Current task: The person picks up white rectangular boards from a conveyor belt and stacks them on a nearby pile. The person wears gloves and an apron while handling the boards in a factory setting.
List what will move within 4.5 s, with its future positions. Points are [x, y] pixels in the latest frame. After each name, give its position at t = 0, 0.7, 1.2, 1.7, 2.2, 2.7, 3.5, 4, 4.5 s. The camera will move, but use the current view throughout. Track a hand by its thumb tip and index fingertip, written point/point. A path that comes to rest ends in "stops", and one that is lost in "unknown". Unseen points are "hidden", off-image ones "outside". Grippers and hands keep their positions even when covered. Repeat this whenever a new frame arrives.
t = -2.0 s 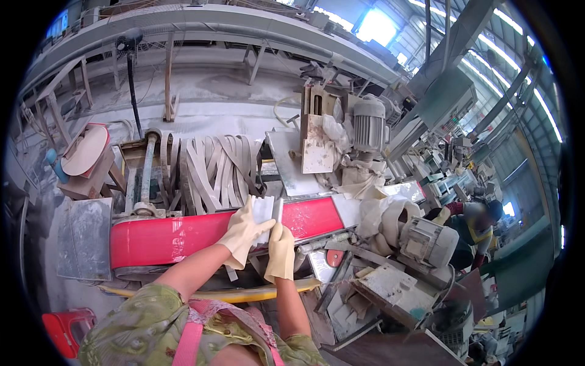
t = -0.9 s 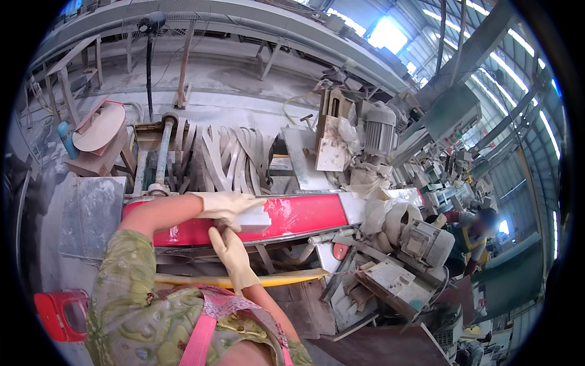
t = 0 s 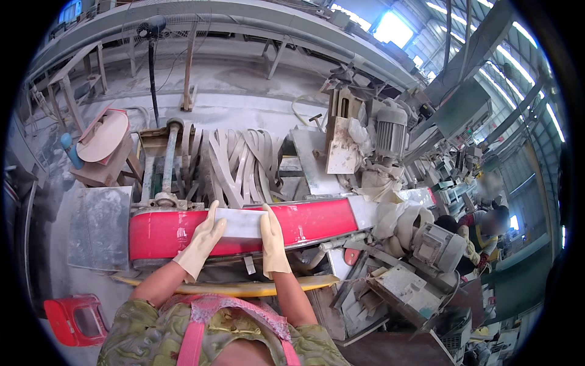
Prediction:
stack of white rectangular boards: [240, 224] [240, 223] [234, 224] [251, 224] [244, 204] [246, 304] outside outside outside
left hand: [225, 223]/[214, 203] [234, 247]/[244, 202] [232, 244]/[232, 211] [243, 241]/[247, 214] [241, 219]/[251, 200] [242, 325]/[262, 304] outside outside outside
right hand: [267, 217]/[265, 207] [263, 217]/[261, 206] [259, 217]/[258, 207] [271, 230]/[283, 222] outside outside outside outside outside

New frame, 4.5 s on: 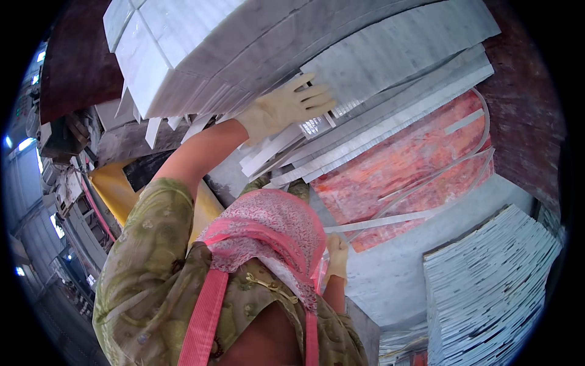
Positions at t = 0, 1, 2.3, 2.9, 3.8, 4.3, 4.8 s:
stack of white rectangular boards: [310, 110] [284, 141] [301, 99] [305, 103] stops
left hand: [303, 106]/[332, 99] [282, 99]/[332, 69] outside outside outside [126, 98]/[114, 74] [177, 185]/[180, 183]
right hand: [333, 234]/[330, 235] [357, 160]/[360, 153] [307, 89]/[325, 79] [333, 130]/[346, 124] [343, 228]/[341, 227] [319, 258]/[319, 258] [327, 219]/[330, 214]

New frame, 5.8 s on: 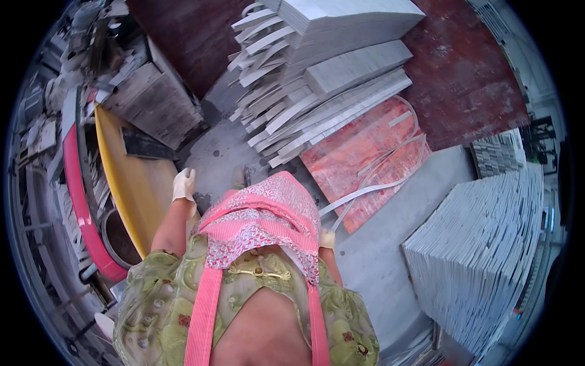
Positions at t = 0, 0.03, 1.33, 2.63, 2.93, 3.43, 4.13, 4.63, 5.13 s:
left hand: [197, 170]/[196, 172] [191, 173]/[190, 177] [88, 163]/[80, 166] [141, 117]/[140, 114] [202, 124]/[204, 124] [249, 119]/[252, 122] [233, 130]/[236, 137] [230, 132]/[232, 140] [247, 105]/[245, 108]
right hand: [322, 229]/[319, 232] [323, 227]/[320, 229] [271, 173]/[278, 175] [299, 144]/[292, 146] [312, 130]/[303, 136] [314, 118]/[309, 126] [307, 107]/[301, 119] [307, 109]/[305, 125] [306, 110]/[303, 118]

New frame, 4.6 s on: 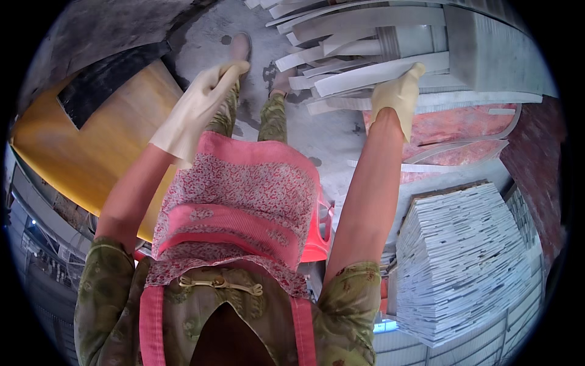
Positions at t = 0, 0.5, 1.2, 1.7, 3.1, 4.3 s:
left hand: [239, 71]/[246, 72] [287, 27]/[284, 19] [245, 64]/[252, 58] [244, 66]/[249, 61] [260, 59]/[266, 54] [258, 49]/[264, 47]
right hand: [421, 66]/[397, 72] [419, 70]/[402, 64] [385, 71]/[419, 69] [384, 58]/[411, 62] [399, 72]/[404, 72] [385, 58]/[415, 62]

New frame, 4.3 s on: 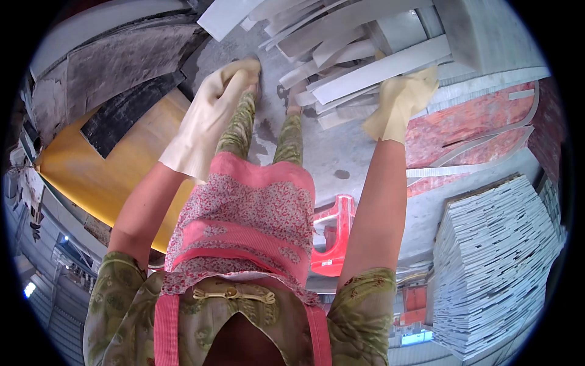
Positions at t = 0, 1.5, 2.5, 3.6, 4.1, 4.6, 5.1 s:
left hand: [245, 73]/[255, 69] [401, 43]/[374, 48] [399, 47]/[393, 42] [369, 39]/[374, 44] [187, 138]/[192, 133] [95, 203]/[93, 190] [93, 192]/[88, 191]
right hand: [384, 57]/[417, 55] [394, 48]/[411, 26] [411, 78]/[421, 55] [420, 80]/[419, 72] [345, 189]/[342, 189] [337, 168]/[338, 163] [206, 150]/[215, 129]

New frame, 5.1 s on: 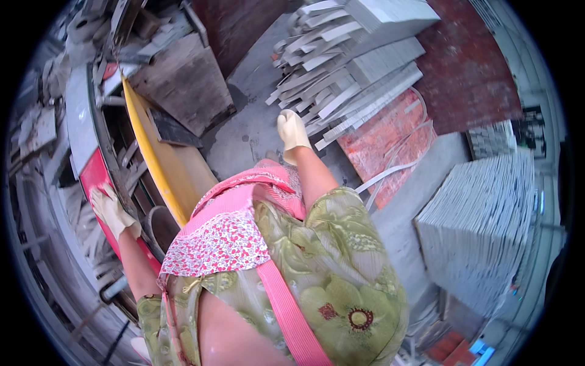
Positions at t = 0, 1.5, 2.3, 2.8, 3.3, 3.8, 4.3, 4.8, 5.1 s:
left hand: [106, 183]/[93, 188] [315, 100]/[308, 100] [317, 96]/[314, 95] [332, 95]/[324, 98] [281, 93]/[274, 96] [105, 178]/[92, 183] [111, 187]/[100, 194] [109, 207]/[103, 209] [110, 211]/[104, 213]
right hand: [283, 117]/[282, 116] [337, 97]/[337, 106] [341, 92]/[338, 105] [347, 98]/[347, 107] [341, 164]/[341, 167] [314, 142]/[317, 141] [292, 133]/[295, 132] [258, 104]/[261, 105] [246, 104]/[250, 104]

